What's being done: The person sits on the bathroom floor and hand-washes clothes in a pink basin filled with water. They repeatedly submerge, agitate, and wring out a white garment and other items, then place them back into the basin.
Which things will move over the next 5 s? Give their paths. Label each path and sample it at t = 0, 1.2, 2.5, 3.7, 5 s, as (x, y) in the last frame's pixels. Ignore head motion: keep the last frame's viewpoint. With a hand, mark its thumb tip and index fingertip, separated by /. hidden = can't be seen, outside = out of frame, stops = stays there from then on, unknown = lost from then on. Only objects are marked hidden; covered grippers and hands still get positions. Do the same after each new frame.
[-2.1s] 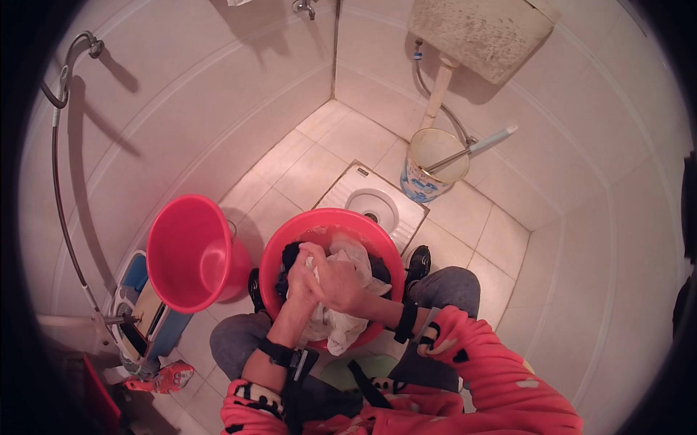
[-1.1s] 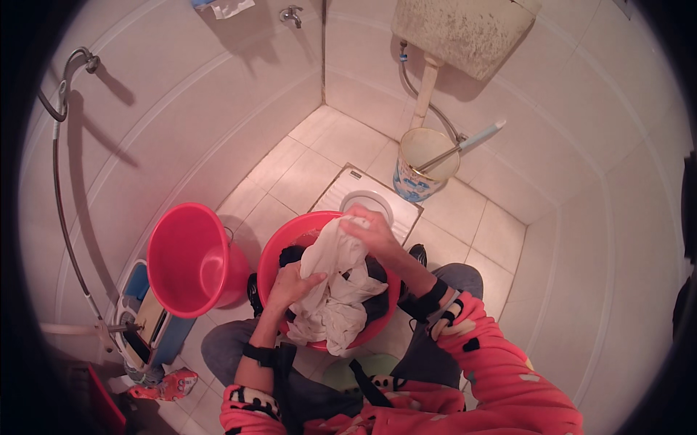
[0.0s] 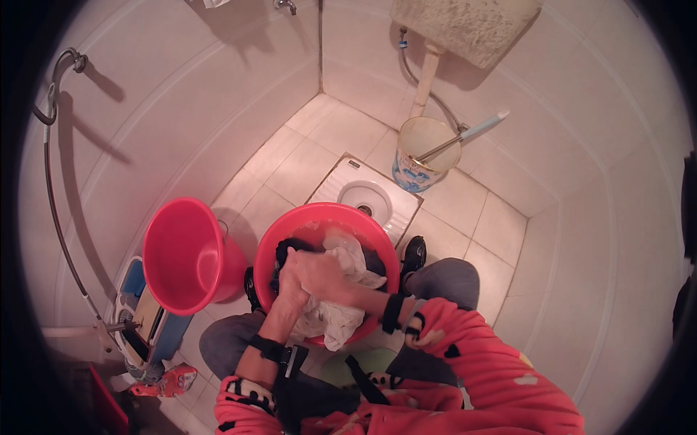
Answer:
left hand: (292, 248)/(311, 250) (312, 251)/(312, 249) (289, 239)/(303, 241) (298, 256)/(314, 259) (292, 253)/(307, 259)
right hand: (297, 263)/(304, 263) (334, 251)/(329, 240) (321, 239)/(326, 233) (304, 261)/(314, 267) (300, 263)/(310, 271)

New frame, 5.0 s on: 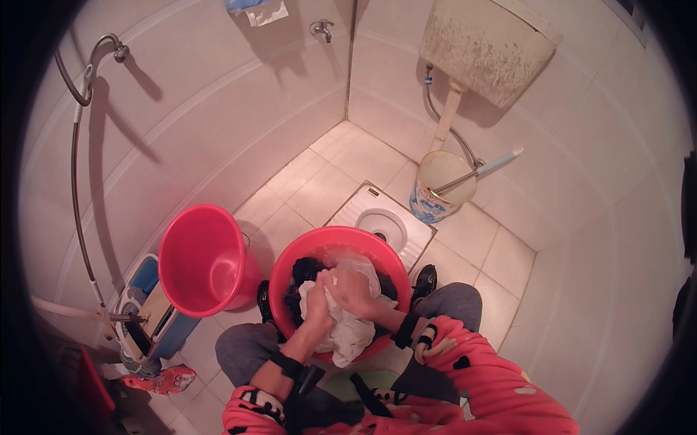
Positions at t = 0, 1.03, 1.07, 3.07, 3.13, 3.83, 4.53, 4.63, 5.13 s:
left hand: (312, 270)/(326, 277) (312, 268)/(323, 275) (314, 270)/(325, 277) (302, 263)/(322, 267) (300, 263)/(320, 270) (320, 277)/(333, 279) (309, 272)/(323, 277) (321, 277)/(333, 280) (329, 271)/(346, 273)
right hand: (322, 280)/(330, 288) (320, 293)/(321, 290) (320, 291)/(323, 290) (333, 278)/(338, 281) (328, 289)/(336, 292) (327, 282)/(334, 290) (321, 289)/(330, 294) (329, 280)/(337, 284) (340, 262)/(343, 259)

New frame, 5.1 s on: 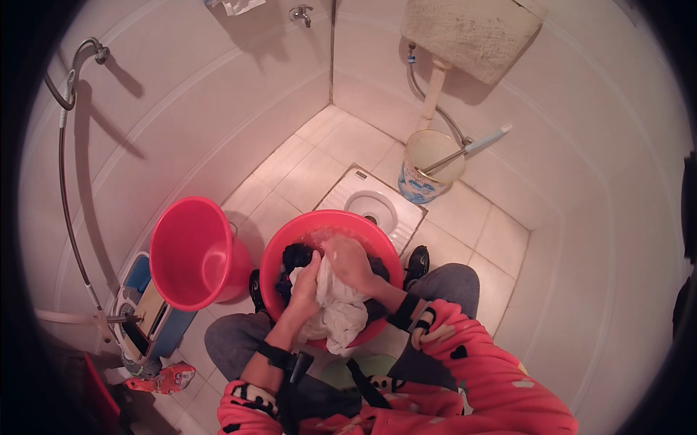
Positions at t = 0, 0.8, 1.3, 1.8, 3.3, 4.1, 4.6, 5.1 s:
white garment: (335, 301) (341, 301) (329, 287) (331, 293) (341, 299) (334, 303) (328, 304) (333, 299)
left hand: (315, 255)/(333, 257) (335, 300)/(330, 267) (259, 257)/(264, 236) (286, 228)/(309, 235) (303, 255)/(320, 257) (311, 254)/(327, 258) (307, 254)/(321, 256) (304, 253)/(319, 257)
right hand: (326, 245)/(329, 243) (377, 179)/(367, 203) (355, 245)/(351, 207) (325, 247)/(316, 226) (308, 253)/(317, 256) (317, 249)/(318, 231) (318, 258)/(313, 240) (310, 272)/(304, 252)

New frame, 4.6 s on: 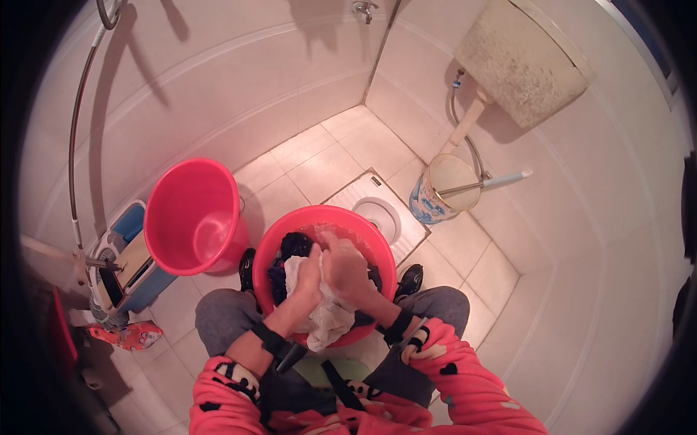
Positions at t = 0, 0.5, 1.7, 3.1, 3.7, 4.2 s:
left hand: (313, 246)/(326, 251) (310, 244)/(322, 251) (309, 236)/(321, 246) (318, 251)/(331, 257) (320, 256)/(335, 261) (328, 260)/(343, 266)
right hand: (327, 254)/(328, 235) (315, 265)/(314, 244) (319, 268)/(317, 252) (322, 267)/(322, 261) (323, 256)/(330, 255) (339, 250)/(340, 232)

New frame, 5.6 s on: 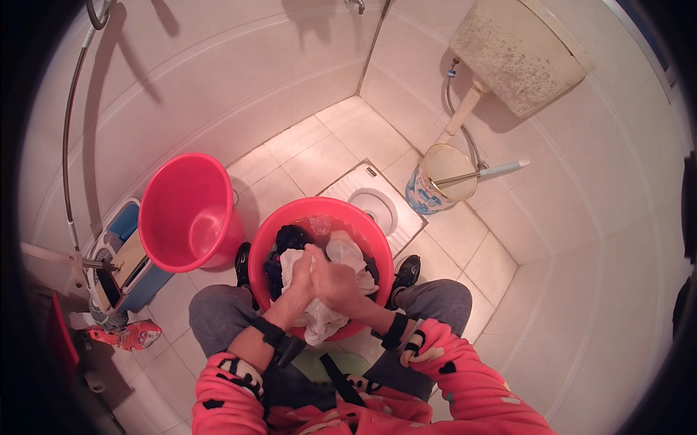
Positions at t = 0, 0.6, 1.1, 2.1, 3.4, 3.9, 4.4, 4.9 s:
white garment: (326, 289) (321, 292) (322, 293) (325, 291) (317, 292) (326, 288) (305, 294) (311, 294)
left hand: (311, 249)/(327, 253) (321, 251)/(332, 260) (314, 249)/(328, 256) (314, 249)/(327, 253) (321, 253)/(336, 257) (305, 240)/(320, 244) (327, 272)/(339, 277) (324, 235)/(337, 240)
right hand: (319, 263)/(320, 243) (325, 250)/(330, 229) (321, 255)/(325, 231) (316, 263)/(314, 249) (327, 251)/(330, 236) (338, 244)/(336, 246) (325, 270)/(333, 273) (323, 249)/(332, 252)

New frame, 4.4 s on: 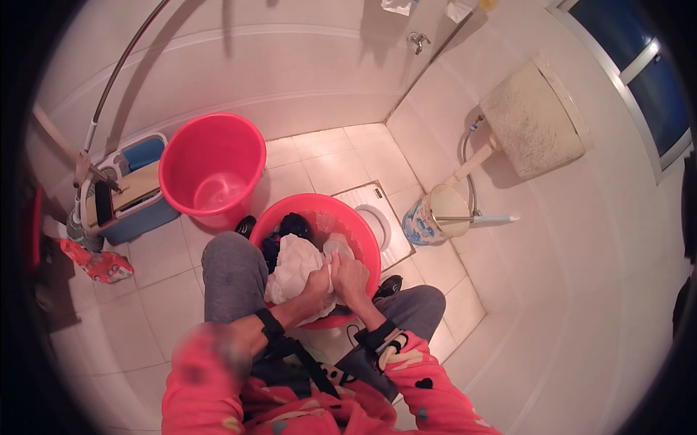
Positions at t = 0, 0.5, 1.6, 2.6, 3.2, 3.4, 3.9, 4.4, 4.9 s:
white garment: (302, 274) (311, 273) (318, 266) (313, 269) (307, 287) (311, 274) (326, 267) (324, 273) (329, 277)
left hand: (327, 261)/(333, 270) (338, 225)/(346, 233) (337, 221)/(350, 235) (311, 221)/(307, 214) (310, 241)/(309, 236) (314, 232)/(313, 230) (330, 207)/(333, 211) (315, 205)/(329, 220) (326, 220)/(332, 234)
right hand: (333, 253)/(337, 260) (341, 231)/(345, 238) (344, 216)/(349, 219) (342, 234)/(350, 228) (326, 248)/(328, 241) (335, 232)/(337, 233) (343, 238)/(345, 220) (338, 229)/(339, 223) (340, 224)/(339, 231)

